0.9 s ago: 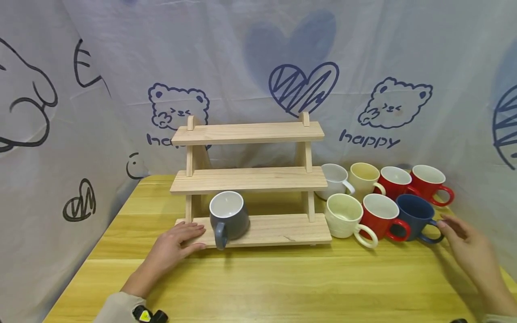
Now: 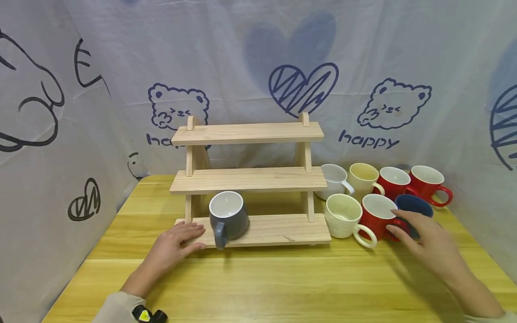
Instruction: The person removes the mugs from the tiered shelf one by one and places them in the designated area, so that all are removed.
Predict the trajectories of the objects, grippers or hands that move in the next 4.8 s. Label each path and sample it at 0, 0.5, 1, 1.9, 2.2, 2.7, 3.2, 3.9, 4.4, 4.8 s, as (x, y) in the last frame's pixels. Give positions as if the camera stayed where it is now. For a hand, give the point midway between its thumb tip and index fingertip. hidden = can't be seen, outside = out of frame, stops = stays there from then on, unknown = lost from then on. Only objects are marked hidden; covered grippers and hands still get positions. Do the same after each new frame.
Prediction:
right hand: (381, 219) (343, 227) (308, 237) (255, 242) (238, 242) (217, 241) (216, 237) (232, 233) (244, 221) (248, 221)

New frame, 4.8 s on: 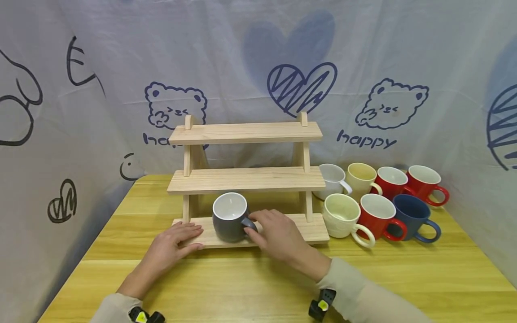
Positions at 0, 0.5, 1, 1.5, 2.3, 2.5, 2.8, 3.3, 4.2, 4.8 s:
gray mug with white interior: (231, 217) (231, 217) (235, 219) (243, 219) (270, 206) (278, 202) (291, 199) (316, 191) (368, 184) (412, 181)
right hand: (246, 221) (248, 223) (255, 219) (262, 216) (291, 207) (300, 203) (311, 201) (337, 193) (386, 189) (432, 188)

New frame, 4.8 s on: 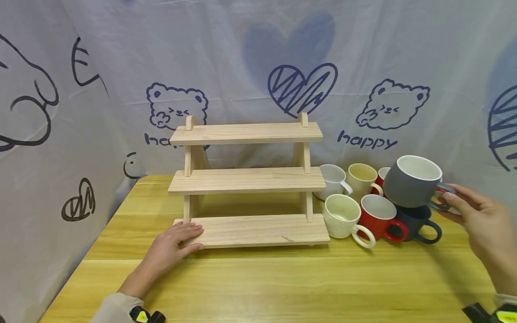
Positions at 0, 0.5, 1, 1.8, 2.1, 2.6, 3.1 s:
gray mug with white interior: (413, 181) (439, 184) (455, 192) (452, 208) (447, 214) (442, 217) (442, 217)
right hand: (433, 188) (458, 193) (472, 202) (467, 217) (460, 221) (455, 225) (451, 223)

